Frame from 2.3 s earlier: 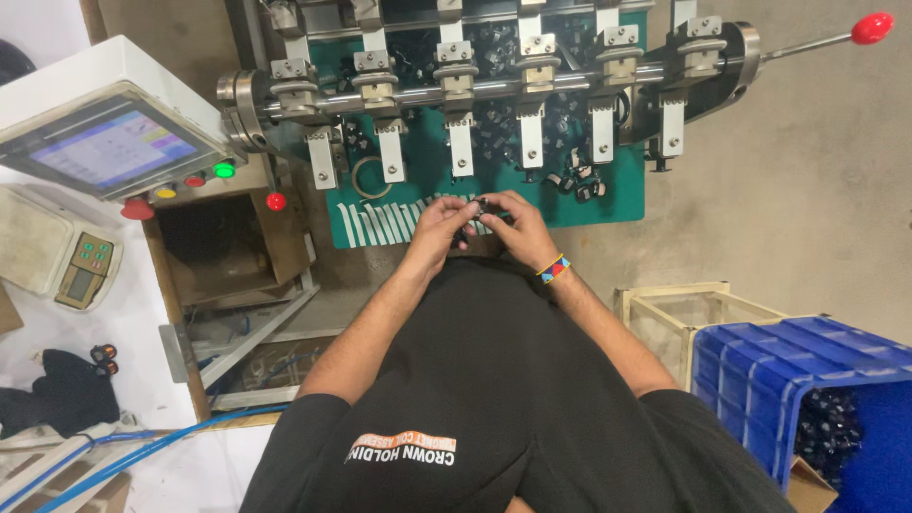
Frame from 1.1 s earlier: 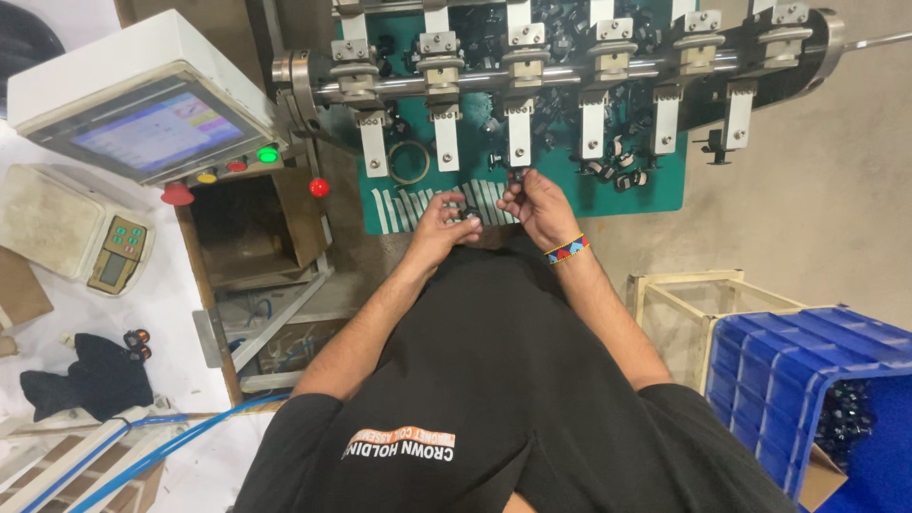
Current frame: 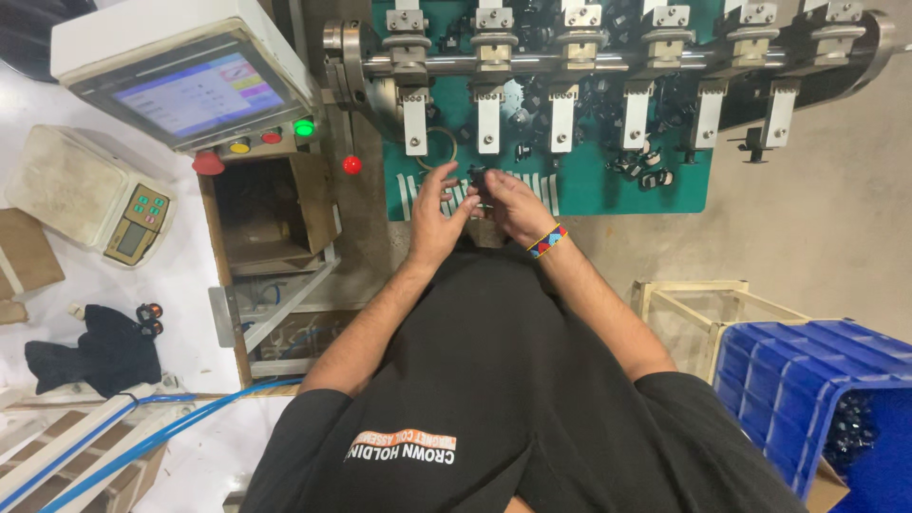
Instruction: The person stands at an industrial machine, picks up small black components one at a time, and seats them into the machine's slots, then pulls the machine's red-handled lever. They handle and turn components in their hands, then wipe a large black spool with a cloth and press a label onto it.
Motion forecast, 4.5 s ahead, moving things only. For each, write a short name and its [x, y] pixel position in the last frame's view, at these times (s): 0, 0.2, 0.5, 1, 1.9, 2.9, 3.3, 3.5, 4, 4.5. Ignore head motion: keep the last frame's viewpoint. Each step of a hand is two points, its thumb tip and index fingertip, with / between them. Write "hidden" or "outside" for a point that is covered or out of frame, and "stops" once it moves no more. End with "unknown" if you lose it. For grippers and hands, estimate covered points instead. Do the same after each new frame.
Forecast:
small black bobbin: hidden hidden hidden hidden [471, 181] [408, 172] [408, 174] [403, 166] stops
bunch of black coils with white tape: [644, 168] [644, 168] [644, 168] [644, 168] [644, 168] [644, 168] [644, 168] [644, 168] [644, 168] [674, 153]
left hand: [474, 200]/[454, 162] [472, 202]/[471, 176] [479, 193]/[464, 156] [468, 220]/[461, 207] [467, 218]/[453, 182] [405, 190]/[410, 180] [405, 179]/[409, 168] [403, 200]/[411, 200] [418, 243]/[413, 256] [475, 281]/[466, 293]
right hand: [492, 175]/[476, 178] [484, 188]/[468, 189] [490, 180]/[485, 174] [488, 170]/[482, 169] [473, 178]/[464, 172] [423, 172]/[414, 173] [423, 181]/[417, 176] [483, 207]/[492, 187] [599, 176]/[649, 129] [630, 174]/[635, 161]

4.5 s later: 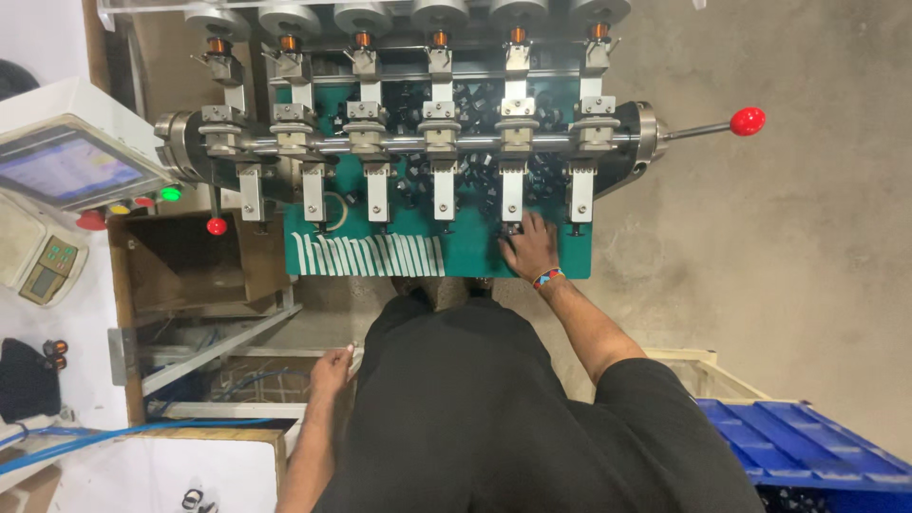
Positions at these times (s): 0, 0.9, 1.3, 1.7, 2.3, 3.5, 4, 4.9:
bunch of black coils with white tape: [524, 225] [513, 220] [498, 222] [336, 328] [192, 491] hidden [195, 499] [195, 499]
black cloth: [26, 382] [26, 382] [26, 382] [26, 382] [26, 382] outside [166, 367] [345, 313]
left hand: [356, 339]/[352, 350] [365, 356]/[357, 364] [355, 370]/[352, 381] [322, 382]/[324, 382] [297, 423]/[294, 419] outside [49, 437]/[86, 354] [337, 353]/[350, 323]
right hand: [503, 242]/[508, 229] [504, 238]/[495, 216] [484, 222]/[482, 202] [332, 326]/[321, 322] [219, 482]/[194, 481] [228, 343]/[222, 318] [185, 409]/[183, 408] [334, 286]/[327, 298]

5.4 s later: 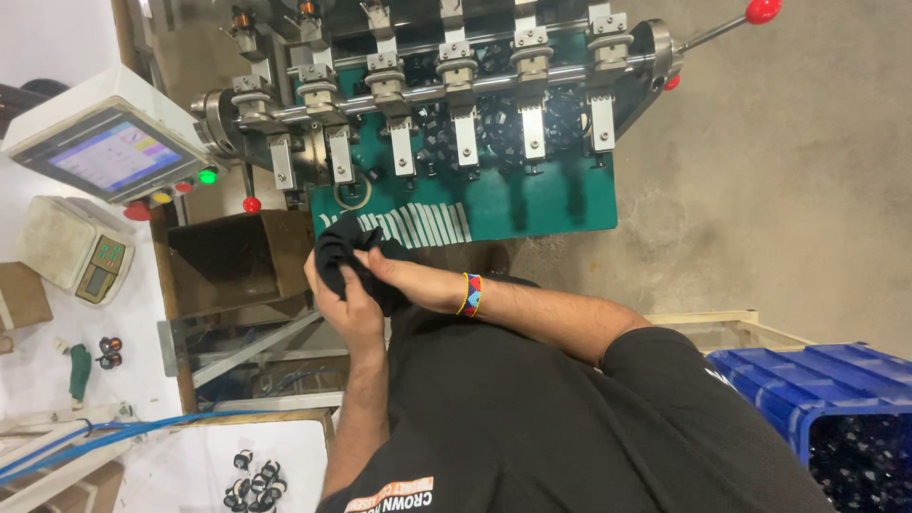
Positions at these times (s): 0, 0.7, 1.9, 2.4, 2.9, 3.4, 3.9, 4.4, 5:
black cloth: [352, 261] [391, 257] [500, 238] [570, 204] [518, 211] [506, 211] [567, 200] [477, 242] [446, 253]
left hand: [343, 257]/[332, 236] [383, 241]/[391, 237] [489, 281]/[495, 265] [392, 295]/[382, 289] [373, 297]/[364, 304] [368, 359]/[370, 376] [361, 316]/[362, 334] [461, 220]/[457, 196] [428, 223]/[430, 208]
right hand: [371, 259]/[337, 255] [394, 259]/[380, 266] [490, 237]/[496, 239] [572, 187]/[589, 167] [504, 191]/[514, 163] [485, 201]/[489, 171] [545, 180]/[562, 157] [500, 200]/[481, 188] [427, 232]/[426, 247]

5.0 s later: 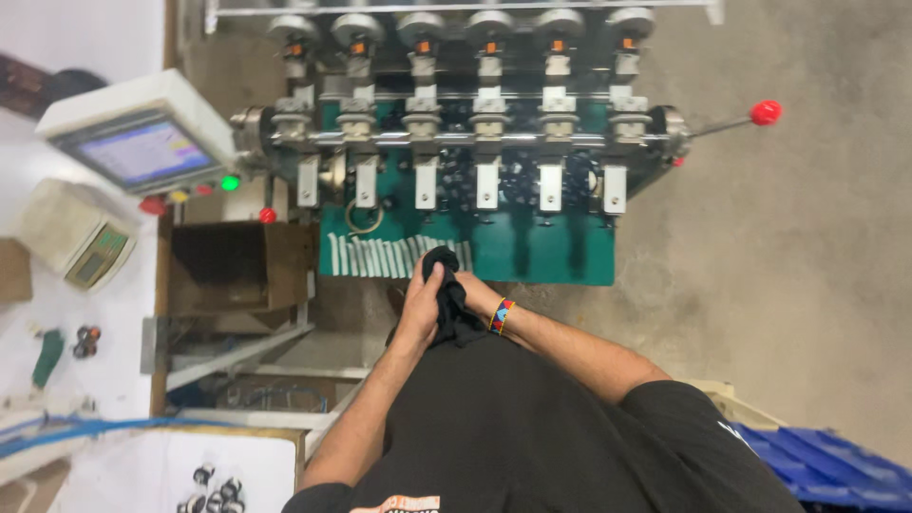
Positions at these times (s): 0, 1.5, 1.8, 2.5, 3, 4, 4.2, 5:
black cloth: [447, 292] hidden [57, 366] stops
right hand: [433, 271]/[429, 285] [462, 322]/[466, 315] [456, 317]/[461, 312] [459, 306]/[467, 308] [501, 291]/[507, 307] [559, 300]/[558, 313] [559, 296]/[558, 309] [558, 306]/[557, 319]

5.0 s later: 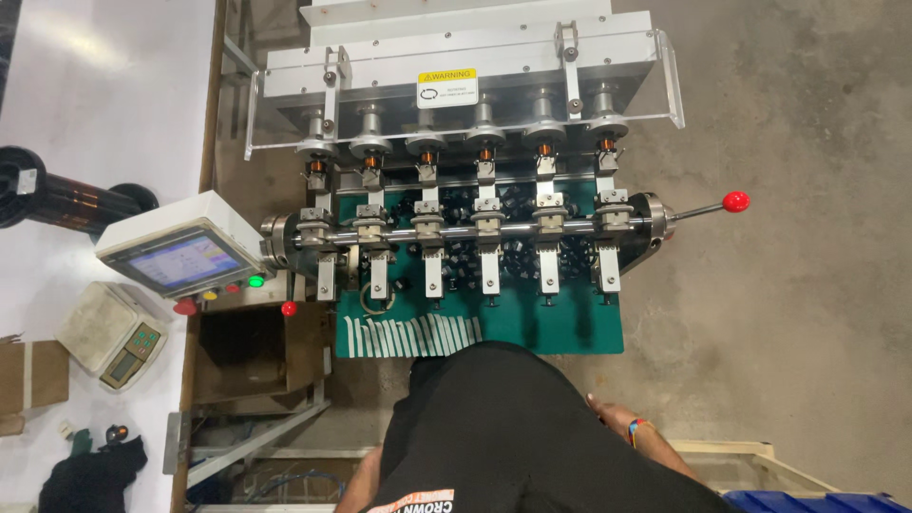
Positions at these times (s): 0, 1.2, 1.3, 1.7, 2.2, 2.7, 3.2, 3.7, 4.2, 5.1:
long lever with red knob: [735, 201] [735, 201] [735, 201] [735, 201] [735, 201] [735, 201] [735, 201] [735, 201] [735, 201] [705, 214]
left hand: [414, 414]/[420, 428] [399, 376]/[396, 372] [399, 373]/[394, 369] [408, 375]/[393, 381] [411, 374]/[402, 381] [411, 381]/[406, 386] [406, 385]/[406, 387] [393, 377]/[394, 385] [267, 289]/[284, 296] [287, 265]/[310, 278]
right hand: [575, 380]/[575, 393] [554, 360]/[562, 365] [554, 361]/[564, 371] [553, 361]/[564, 375] [552, 363]/[559, 378] [553, 364]/[556, 378] [553, 364]/[553, 377] [578, 376]/[578, 387] [768, 186]/[740, 197] unknown

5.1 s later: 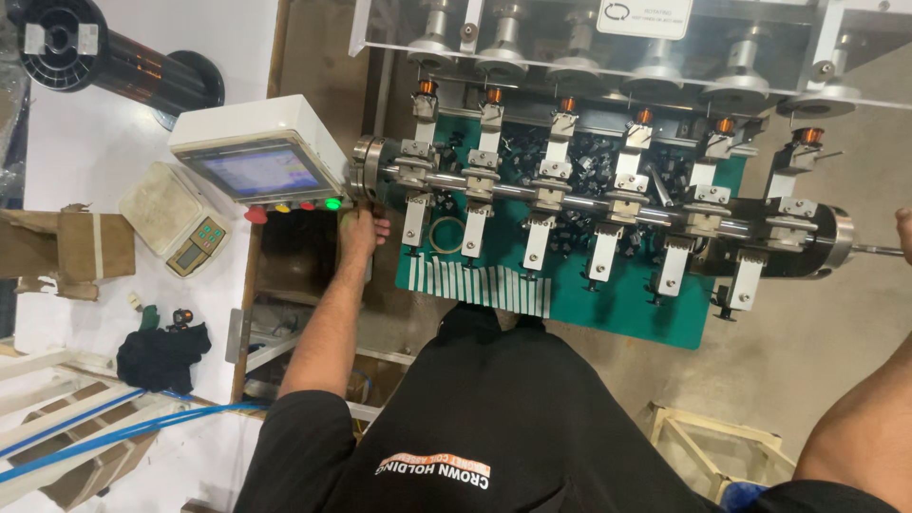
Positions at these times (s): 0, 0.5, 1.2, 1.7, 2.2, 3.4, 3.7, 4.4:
long lever with red knob: [907, 251] [876, 250] outside stops
scissors with dark handles: [661, 190] [661, 190] [661, 190] hidden hidden [580, 290] [542, 298] [496, 298]
left hand: [365, 188]/[386, 205] [364, 190]/[391, 209] [320, 192]/[368, 186] [319, 210]/[369, 200] [484, 333]/[464, 349] [463, 316]/[464, 319] [446, 318]/[439, 319] [422, 306]/[414, 314]

